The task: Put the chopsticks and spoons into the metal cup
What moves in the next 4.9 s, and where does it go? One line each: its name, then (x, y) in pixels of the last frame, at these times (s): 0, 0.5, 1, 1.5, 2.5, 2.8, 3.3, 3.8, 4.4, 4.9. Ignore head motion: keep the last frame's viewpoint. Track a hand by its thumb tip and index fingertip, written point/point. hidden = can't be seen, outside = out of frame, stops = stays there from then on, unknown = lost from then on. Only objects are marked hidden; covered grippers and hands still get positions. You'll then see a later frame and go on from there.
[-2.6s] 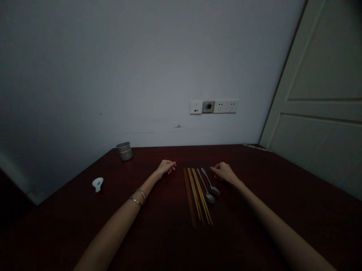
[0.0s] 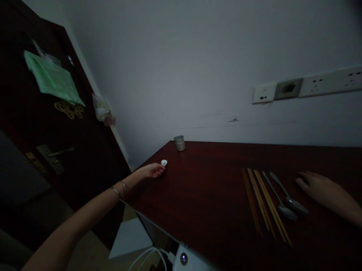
white ceramic soup spoon: (164, 164) (193, 148) (238, 151) (259, 163) (262, 167) (267, 169) (292, 182) (294, 186) stops
left hand: (166, 168)/(164, 170) (186, 156)/(185, 159) (230, 140)/(225, 147) (263, 143)/(259, 151) (265, 147)/(256, 156) (262, 146)/(259, 155) (229, 146)/(232, 151) (226, 148)/(227, 153) stops
right hand: (296, 180)/(299, 175) (296, 177)/(298, 173) (297, 176)/(296, 174) (298, 175)/(296, 173) (263, 158)/(261, 161) (267, 159)/(267, 164) (286, 171)/(292, 179) (287, 176)/(295, 183) stops

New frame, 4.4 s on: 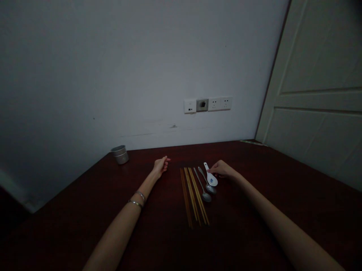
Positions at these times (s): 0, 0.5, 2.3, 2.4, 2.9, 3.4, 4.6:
metal cup: (120, 154) (120, 154) hidden (131, 149) (184, 149) (190, 152) (190, 153)
right hand: (206, 171)/(211, 175) (206, 169)/(210, 173) (218, 167)/(219, 163) stops

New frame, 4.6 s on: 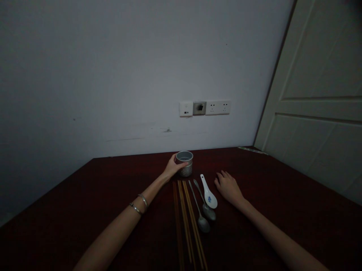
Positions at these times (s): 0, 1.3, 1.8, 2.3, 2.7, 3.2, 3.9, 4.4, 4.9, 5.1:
left hand: (187, 163)/(182, 154) (176, 197)/(170, 199) (179, 196)/(173, 194) (180, 196)/(174, 195) (180, 196)/(175, 196) (177, 197)/(172, 199) (178, 195)/(171, 202) (177, 196)/(173, 197) stops

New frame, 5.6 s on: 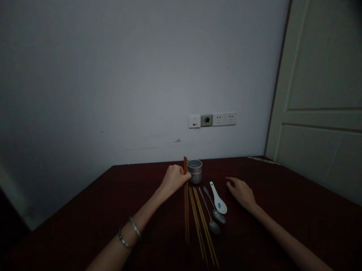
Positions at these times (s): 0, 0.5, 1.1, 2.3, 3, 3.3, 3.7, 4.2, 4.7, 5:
pair of reddish-brown chopsticks: (187, 199) (191, 179) (193, 178) (190, 179) (191, 180) (191, 180) (191, 180) (191, 180) (190, 183) (190, 184)
left hand: (188, 174)/(184, 180) (191, 160)/(188, 168) (192, 159)/(191, 158) (188, 156)/(189, 157) (188, 156)/(189, 157) (188, 157)/(189, 158) (189, 157)/(190, 158) (189, 158)/(189, 158) (192, 157)/(190, 159) (192, 158)/(191, 160)
right hand: (227, 181)/(224, 178) (191, 180)/(188, 177) (191, 177)/(188, 179) (189, 182)/(186, 185) (189, 182)/(186, 185) (189, 182)/(186, 185) (189, 182)/(186, 184) (189, 182)/(187, 185) stops

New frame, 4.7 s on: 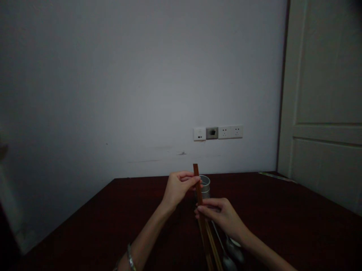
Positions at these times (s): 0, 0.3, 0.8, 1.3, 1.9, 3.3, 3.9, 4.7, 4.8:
pair of reddish-brown chopsticks: (201, 209) (201, 210) (201, 210) (205, 212) (205, 215) (199, 215) stops
left hand: (202, 177)/(200, 178) (202, 178)/(201, 181) (203, 179)/(203, 179) (208, 185)/(209, 185) (209, 188)/(211, 191) (200, 179)/(199, 181) (198, 178)/(197, 179) (202, 182)/(202, 183) (202, 182)/(203, 184)
right hand: (199, 208)/(196, 212) (199, 210)/(195, 212) (210, 173)/(204, 165) (208, 176)/(202, 170) (208, 178)/(203, 175) (196, 206)/(194, 206) (196, 212)/(193, 202) (198, 197)/(197, 197) (198, 197)/(197, 197)

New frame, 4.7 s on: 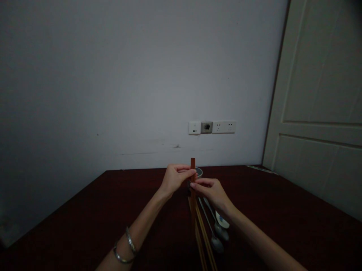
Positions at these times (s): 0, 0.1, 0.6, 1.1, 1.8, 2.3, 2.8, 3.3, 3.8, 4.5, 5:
pair of reddish-brown chopsticks: (193, 201) (193, 201) (193, 201) (199, 154) (193, 159) (192, 165) stops
left hand: (196, 171)/(197, 173) (197, 171)/(197, 173) (195, 169)/(194, 170) (171, 167)/(171, 171) (172, 177)/(173, 183) stops
right hand: (192, 185)/(191, 185) (192, 185)/(191, 186) (192, 184)/(190, 185) (198, 144)/(198, 146) (191, 149)/(192, 150) (191, 157)/(191, 158) (190, 160)/(191, 160) (191, 160)/(191, 161) (191, 160)/(191, 161) (192, 160)/(192, 160) (213, 170)/(212, 172)

